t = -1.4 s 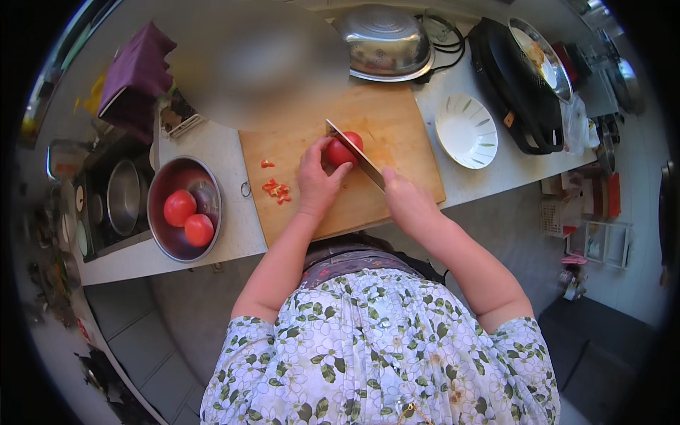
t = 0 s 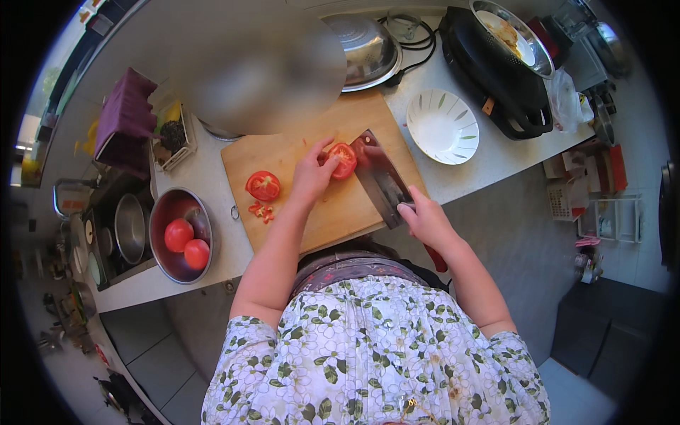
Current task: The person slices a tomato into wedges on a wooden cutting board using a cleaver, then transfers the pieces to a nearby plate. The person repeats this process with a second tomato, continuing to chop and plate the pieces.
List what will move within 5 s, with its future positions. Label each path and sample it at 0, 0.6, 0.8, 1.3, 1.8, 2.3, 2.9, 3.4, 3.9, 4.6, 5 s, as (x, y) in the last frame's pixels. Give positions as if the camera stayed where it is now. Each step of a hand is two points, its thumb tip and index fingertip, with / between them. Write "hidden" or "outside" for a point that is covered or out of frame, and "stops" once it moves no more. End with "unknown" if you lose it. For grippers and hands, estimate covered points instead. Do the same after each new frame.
steel cleaver: (381, 178) (369, 169) (364, 165) (342, 150) (353, 147) (331, 156) (336, 166) (352, 167) (328, 165) (338, 153) (342, 146)
red tomato: (340, 160) (335, 162) (337, 162) (338, 166) (322, 167) (321, 169) (320, 172) (323, 175) (317, 177) (321, 173) (324, 174)
left hand: (338, 157)/(330, 143) (332, 154)/(325, 148) (334, 154)/(327, 149) (339, 160)/(329, 155) (320, 167)/(309, 157) (322, 166)/(309, 160) (323, 171)/(311, 159) (323, 175)/(311, 166) (324, 179)/(310, 173) (328, 177)/(317, 165) (329, 178)/(320, 162)
right hand: (400, 206)/(405, 195) (399, 201)/(404, 192) (399, 199)/(399, 191) (378, 185)/(375, 177) (384, 183)/(389, 174) (375, 191)/(371, 181) (371, 193)/(370, 185) (382, 198)/(388, 186) (362, 196)/(362, 187) (364, 185)/(369, 173) (366, 179)/(371, 168)

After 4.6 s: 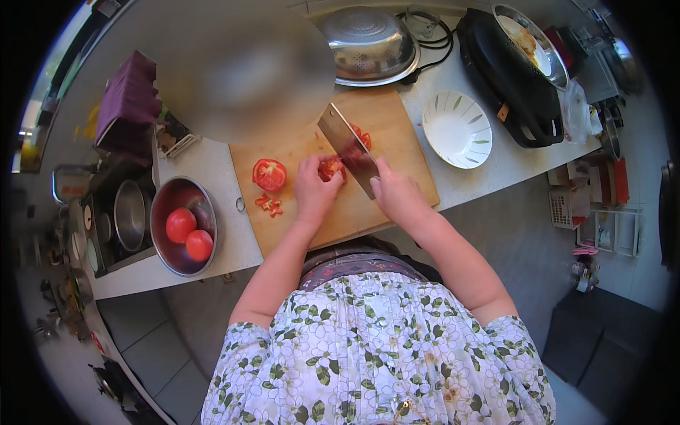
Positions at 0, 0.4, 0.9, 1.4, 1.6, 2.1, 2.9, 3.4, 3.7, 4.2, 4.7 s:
steel cleaver: (350, 149) (354, 142) (376, 180) (351, 162) (357, 168) (344, 152) (360, 174) (357, 176) (336, 161) (346, 170) (317, 158)
red tomato: (330, 168) (334, 169) (333, 166) (333, 167) (331, 168) (334, 174) (324, 171) (325, 171) (325, 171) (327, 174) (322, 180)
left hand: (337, 172)/(326, 159) (339, 173)/(330, 156) (335, 170)/(323, 146) (341, 172)/(325, 150) (339, 173)/(322, 149) (341, 177)/(326, 147) (328, 168)/(310, 145) (328, 164)/(312, 152) (326, 164)/(312, 156) (330, 165)/(317, 159) (332, 179)/(322, 173)
right hand: (375, 183)/(380, 171) (377, 176)/(383, 166) (397, 215)/(404, 203) (383, 201)/(383, 192) (390, 206)/(390, 196) (373, 181)/(379, 170) (395, 206)/(398, 195) (396, 208)/(397, 201) (383, 193)/(379, 185) (384, 197)/(380, 188) (363, 189)/(358, 181)

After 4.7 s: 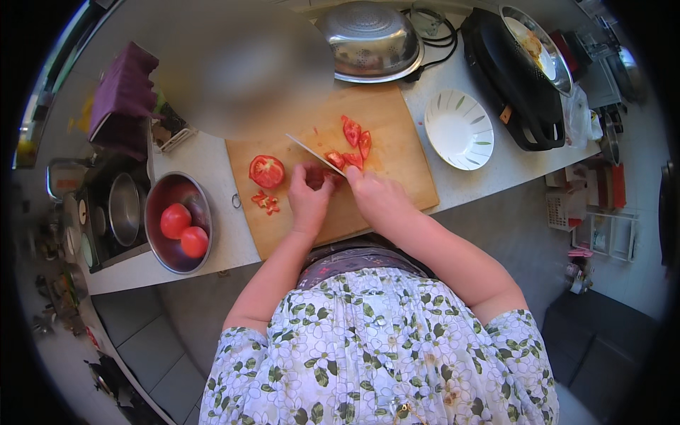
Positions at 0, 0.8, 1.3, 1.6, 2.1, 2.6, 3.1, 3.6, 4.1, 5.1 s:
steel cleaver: (318, 155) (405, 152) (387, 182) (386, 189) (417, 171) (410, 170) (408, 168) (377, 165) (372, 158) (373, 157)
red tomato: (322, 177) (333, 185) (333, 185) (333, 185) (333, 185) (333, 185) (333, 185) (331, 184) (335, 177) (334, 191)
single tomato wedge: (335, 160) (334, 161) (339, 165) (338, 164) (361, 143) hidden hidden hidden hidden hidden
left hand: (332, 176)/(322, 170) (324, 166)/(330, 154) (333, 171)/(333, 160) (329, 166)/(331, 160) (340, 144)/(338, 135) outside (325, 195)/(316, 176) (332, 198)/(319, 178) (333, 187)/(333, 160) (335, 202)/(332, 183)
right hand: (363, 188)/(359, 179) (418, 195)/(425, 186) (410, 218)/(416, 208) (407, 222)/(414, 214) (430, 210)/(435, 201) (424, 207)/(428, 202) (429, 206)/(434, 202) (412, 190)/(416, 182) (406, 190)/(409, 183) (405, 191)/(409, 183)

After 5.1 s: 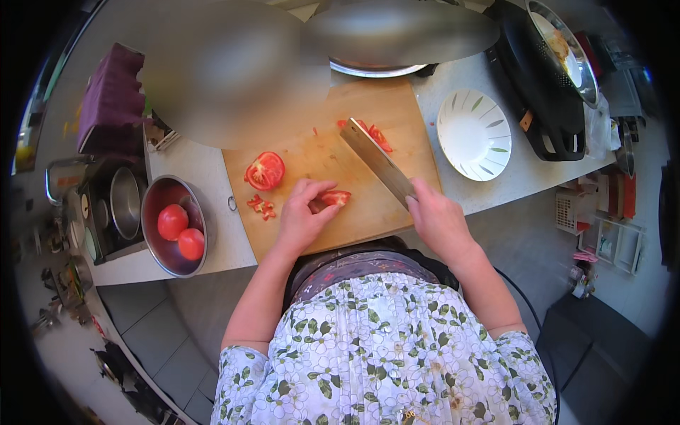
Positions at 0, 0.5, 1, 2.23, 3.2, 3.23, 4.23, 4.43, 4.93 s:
steel cleaver: (378, 161) (374, 164) (378, 164) (357, 186) (334, 176) (329, 174) (360, 147) (391, 133) (397, 154)
red tomato: (334, 199) (336, 205) (337, 209) (330, 188) (336, 182) (336, 181) (348, 169) stops
left hand: (336, 207)/(333, 187) (331, 216)/(328, 203) (330, 218)/(328, 211) (335, 199)/(324, 185) (342, 191)/(332, 186) (342, 191)/(333, 186) (343, 189)/(336, 179) (348, 181)/(337, 166) (357, 171)/(351, 162)
right hand: (412, 201)/(416, 192) (411, 200)/(416, 190) (413, 198)/(418, 187) (407, 217)/(404, 204) (400, 211)/(388, 198) (395, 208)/(383, 196) (398, 185)/(404, 174) (420, 176)/(428, 165) (432, 193)/(437, 181)

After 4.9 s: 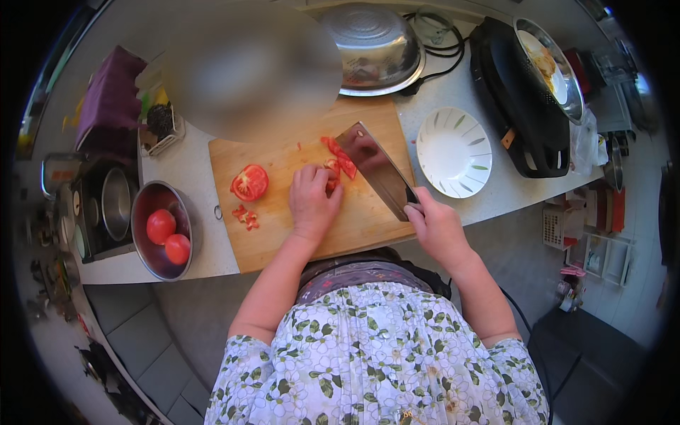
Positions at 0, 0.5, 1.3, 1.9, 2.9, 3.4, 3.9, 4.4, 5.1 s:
steel cleaver: (376, 170) (404, 175) (452, 156) (413, 148) (358, 176) (343, 171) (315, 152) (326, 150) (318, 150)
tomato half: (250, 183) (250, 183) (250, 183) (250, 170) (318, 173) (316, 173) (315, 172) (313, 182) (320, 194)
pile of tomato wedges: (339, 159) (341, 159) (442, 140) (453, 158) stops
left hand: (338, 186)/(332, 177) (332, 178)/(316, 155) (457, 152)/(456, 129) (271, 157)/(249, 136) (318, 172)/(301, 158) (318, 169)/(301, 162) (321, 170)/(303, 165) (315, 182)/(299, 171) (321, 193)/(308, 180)
right hand: (408, 209)/(414, 197) (417, 209)/(419, 199) (448, 197)/(451, 191) (435, 193)/(440, 183) (394, 214)/(393, 195) (383, 208)/(381, 195) (358, 188)/(357, 176) (357, 183)/(361, 170) (353, 178)/(355, 166)

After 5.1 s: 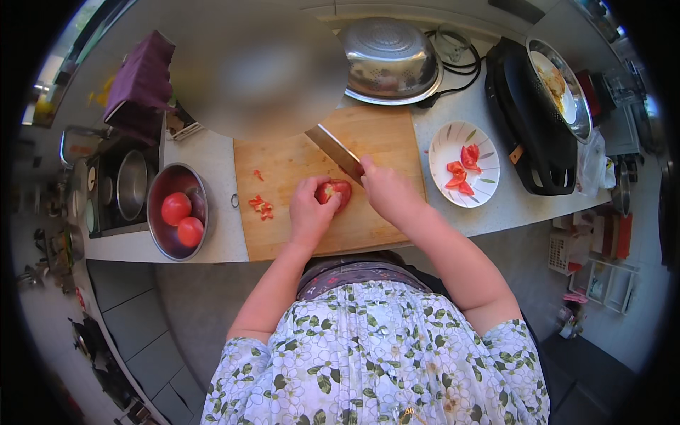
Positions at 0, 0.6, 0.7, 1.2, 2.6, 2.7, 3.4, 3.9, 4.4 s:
steel cleaver: (336, 152) (350, 175) (336, 165) (321, 159) (327, 170) (333, 176) (343, 149) (350, 179) (324, 163)
tomato half: (334, 194) (329, 179) (328, 179) (324, 181) (314, 182) (314, 182) (317, 186) (319, 180) (321, 182)
left hand: (336, 193)/(324, 180) (331, 176)/(317, 170) (331, 176)/(318, 170) (332, 178)/(319, 175) (323, 182)/(306, 172) (325, 184)/(308, 174) (325, 184)/(307, 174) (328, 182)/(309, 174) (333, 185)/(312, 173)
right hand: (367, 180)/(369, 170) (383, 209)/(387, 198) (373, 198)/(376, 189) (363, 186)/(358, 177) (369, 203)/(367, 193) (371, 206)/(370, 197) (367, 179)/(372, 167) (378, 216)/(386, 205) (354, 195)/(358, 185)

